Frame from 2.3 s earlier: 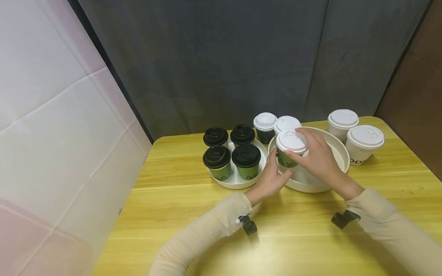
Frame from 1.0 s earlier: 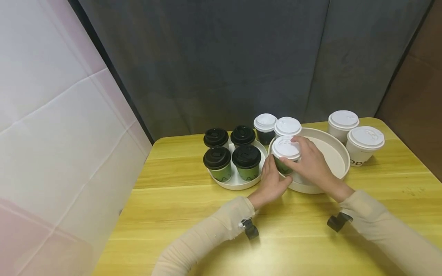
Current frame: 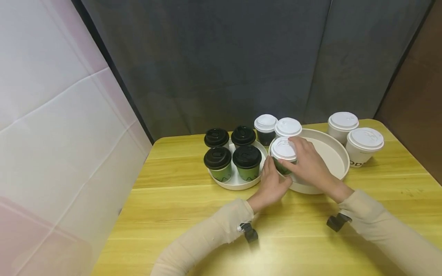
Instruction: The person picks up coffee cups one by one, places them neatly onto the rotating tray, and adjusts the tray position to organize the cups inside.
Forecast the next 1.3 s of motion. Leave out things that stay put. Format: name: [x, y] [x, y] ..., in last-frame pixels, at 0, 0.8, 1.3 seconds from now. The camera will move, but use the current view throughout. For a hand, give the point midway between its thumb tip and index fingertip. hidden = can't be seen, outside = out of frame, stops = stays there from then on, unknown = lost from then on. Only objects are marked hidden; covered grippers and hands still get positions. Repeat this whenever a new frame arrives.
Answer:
left hand: [269, 166] [271, 156] [252, 101]
right hand: [274, 150] [274, 144] [260, 119]

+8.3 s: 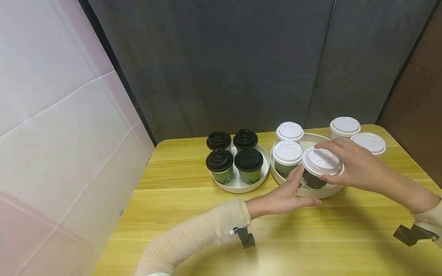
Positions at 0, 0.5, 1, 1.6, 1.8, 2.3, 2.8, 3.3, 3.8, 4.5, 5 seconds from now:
black paper cup with white lid: [319, 168] [319, 167] [318, 169] [317, 171] [317, 172] [315, 171] [315, 171] [315, 171] [315, 172] [315, 172] [309, 171]
left hand: [302, 177] [302, 175] [300, 179] [300, 181] [300, 182] [299, 181] [296, 183] [289, 185] [289, 197] [287, 202] [282, 197]
right hand: [308, 163] [308, 162] [307, 166] [305, 168] [305, 169] [304, 168] [303, 168] [308, 165] [328, 175] [329, 191] [323, 195]

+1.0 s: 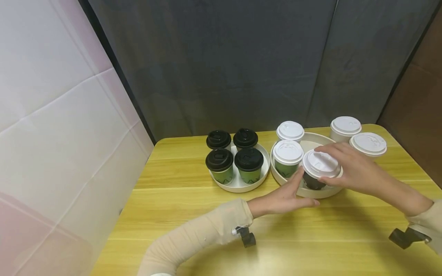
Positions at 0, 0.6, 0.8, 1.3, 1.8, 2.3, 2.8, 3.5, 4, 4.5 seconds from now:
green paper cup with white lid: [287, 158] [287, 158] [287, 158] [287, 158] [287, 158] [287, 158] [287, 158] [287, 158] [284, 154] [283, 147]
black paper cup with white lid: [318, 169] [318, 171] [318, 172] [316, 171] [316, 171] [315, 171] [316, 172] [316, 172] [310, 171] [300, 169]
white lettered paper cup with white lid: [290, 134] [290, 134] [290, 134] [290, 134] [290, 134] [290, 134] [290, 134] [290, 134] [294, 133] [301, 132]
left hand: [300, 179] [301, 181] [300, 182] [299, 181] [296, 183] [290, 185] [289, 197] [288, 202] [282, 196] [275, 190]
right hand: [308, 166] [306, 168] [305, 169] [304, 168] [303, 168] [309, 165] [329, 175] [329, 191] [324, 195] [312, 202]

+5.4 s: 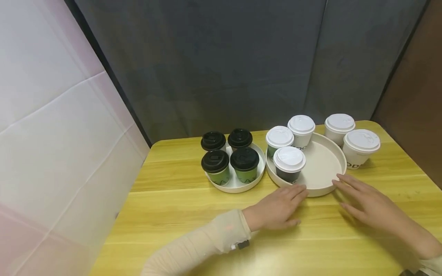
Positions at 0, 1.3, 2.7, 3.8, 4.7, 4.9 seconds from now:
green paper cup with white lid: [279, 141] [286, 134] stops
black paper cup with white lid: [289, 165] [280, 156] stops
white lettered paper cup with white lid: [359, 148] [359, 148] [359, 148] [358, 147] [364, 144] [367, 142]
white lettered paper cup with white lid: [301, 131] [313, 134] stops
left hand: [293, 204] [277, 196] [285, 196] [342, 144] [348, 143] [349, 143]
right hand: [324, 193] [309, 204] [314, 191] [346, 138] [350, 133] [353, 130]

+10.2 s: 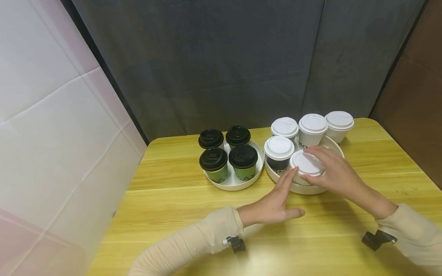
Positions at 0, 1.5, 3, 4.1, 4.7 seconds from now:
green paper cup with white lid: [285, 130] [285, 130] [285, 130] [294, 129] [298, 129]
black paper cup with white lid: [279, 153] [279, 153] [279, 153] [276, 145] [276, 141]
white lettered paper cup with white lid: [306, 168] [305, 168] [306, 167] [293, 164] [288, 162]
white lettered paper cup with white lid: [312, 130] [312, 130] [312, 130] [322, 136] [325, 140]
right hand: [293, 164] [292, 162] [332, 175] [322, 189] [328, 182]

